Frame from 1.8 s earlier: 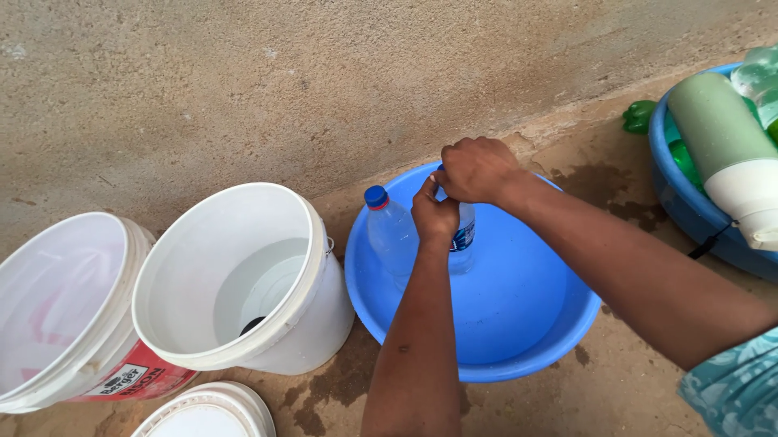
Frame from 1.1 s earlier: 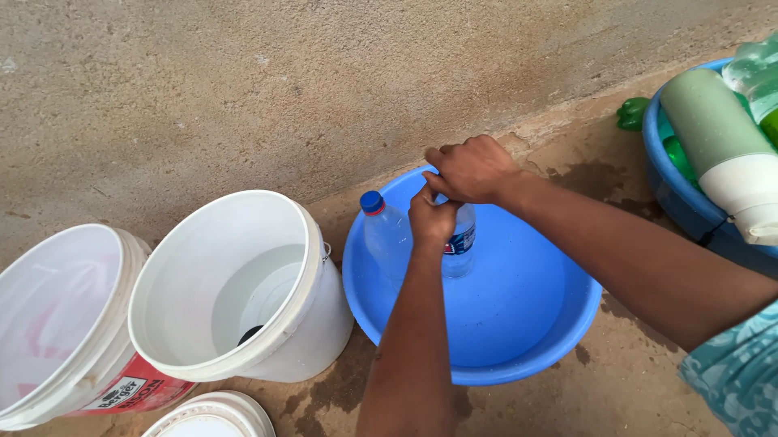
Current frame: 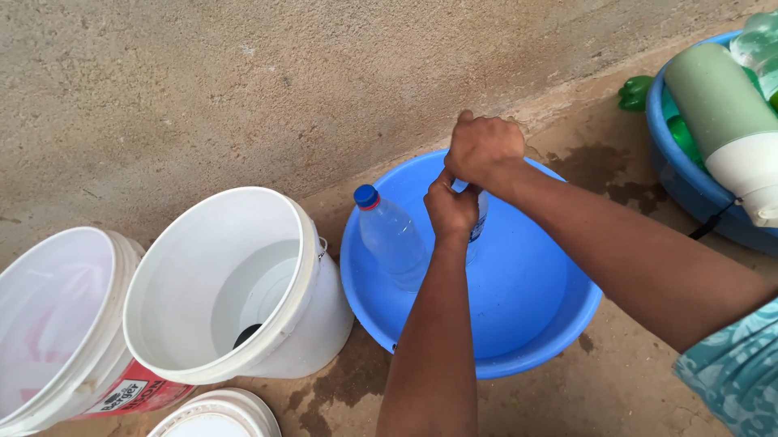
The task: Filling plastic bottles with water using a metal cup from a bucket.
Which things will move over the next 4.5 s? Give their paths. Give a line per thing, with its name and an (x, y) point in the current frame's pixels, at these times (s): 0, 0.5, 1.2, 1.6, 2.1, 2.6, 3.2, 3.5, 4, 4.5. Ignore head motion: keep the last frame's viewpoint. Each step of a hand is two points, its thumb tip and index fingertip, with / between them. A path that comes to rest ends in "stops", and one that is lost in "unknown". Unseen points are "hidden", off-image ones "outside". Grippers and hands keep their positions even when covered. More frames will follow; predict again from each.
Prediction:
clear Thums Up bottle: (475, 222) (473, 223) (471, 213) (468, 215) (465, 208) (454, 190) (440, 169) stops
blue bottle cap: hidden hidden (449, 150) (443, 154) (438, 147) (433, 141) (427, 107) stops
left hand: (482, 180)/(464, 165) (479, 179)/(460, 161) (467, 163)/(448, 153) (459, 169)/(442, 154) (458, 164)/(442, 152) (459, 159)/(417, 122) (566, 125)/(561, 111) (553, 153)/(548, 140) (563, 148)/(557, 127) (589, 138)/(580, 103)
right hand: (461, 156)/(472, 126) (444, 151)/(451, 135) (434, 152)/(446, 134) (433, 148)/(453, 141) (438, 141)/(452, 124) (423, 124)/(451, 138) (511, 101)/(514, 89) (550, 119)/(553, 113) (581, 142)/(576, 111) (596, 120)/(589, 97)

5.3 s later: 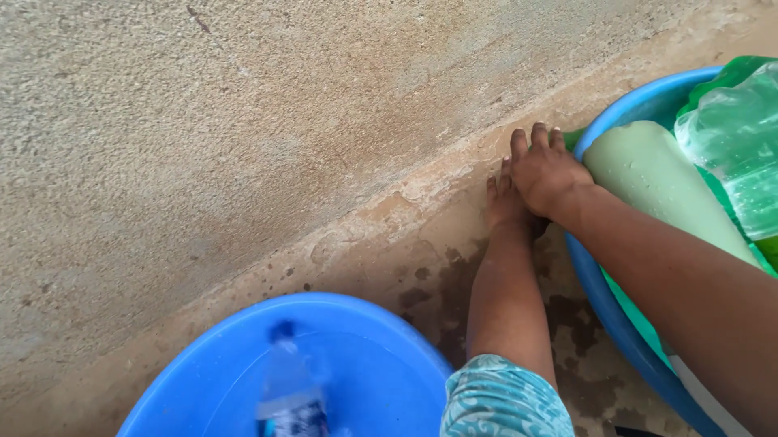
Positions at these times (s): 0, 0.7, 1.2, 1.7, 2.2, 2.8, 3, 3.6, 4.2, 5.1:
green plastic bottle: (573, 138) (556, 148) (562, 141) (485, 176) (369, 268) (331, 325) (349, 333) (377, 376) outside outside
left hand: (555, 208)/(532, 162) (549, 206)/(533, 164) (535, 214)/(505, 180) (508, 214)/(463, 216) (348, 218)/(353, 221) (359, 272)/(293, 259) (365, 276)/(304, 267) (343, 306)/(336, 282) outside outside
right hand: (521, 173)/(522, 130) (516, 189)/(506, 158) (501, 191)/(506, 167) (474, 195)/(514, 152) (363, 267)/(396, 231) (360, 316)/(358, 255) (359, 316)/(373, 265) (368, 281)/(370, 261) outside outside

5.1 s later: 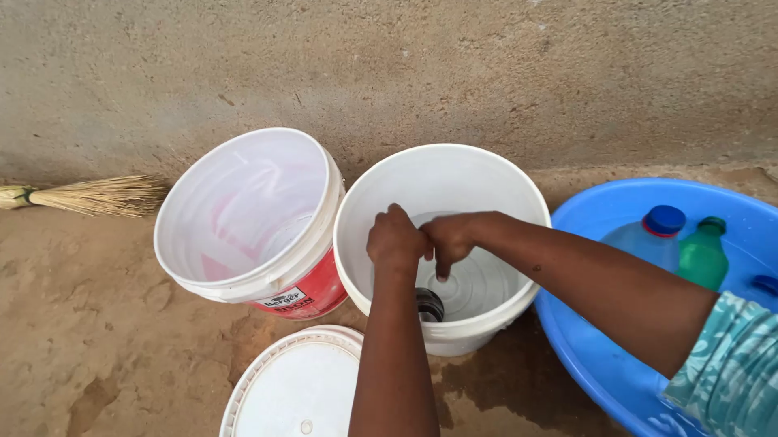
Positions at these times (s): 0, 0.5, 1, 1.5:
metal cup: (428, 305) (426, 291) (433, 286) (439, 276)
left hand: (424, 243)/(401, 223) (419, 231)/(401, 216) (423, 235)/(414, 226) (429, 234)/(418, 225)
right hand: (443, 278)/(426, 252) (446, 309)/(433, 312) (425, 282)/(426, 272) (443, 283)/(438, 275)

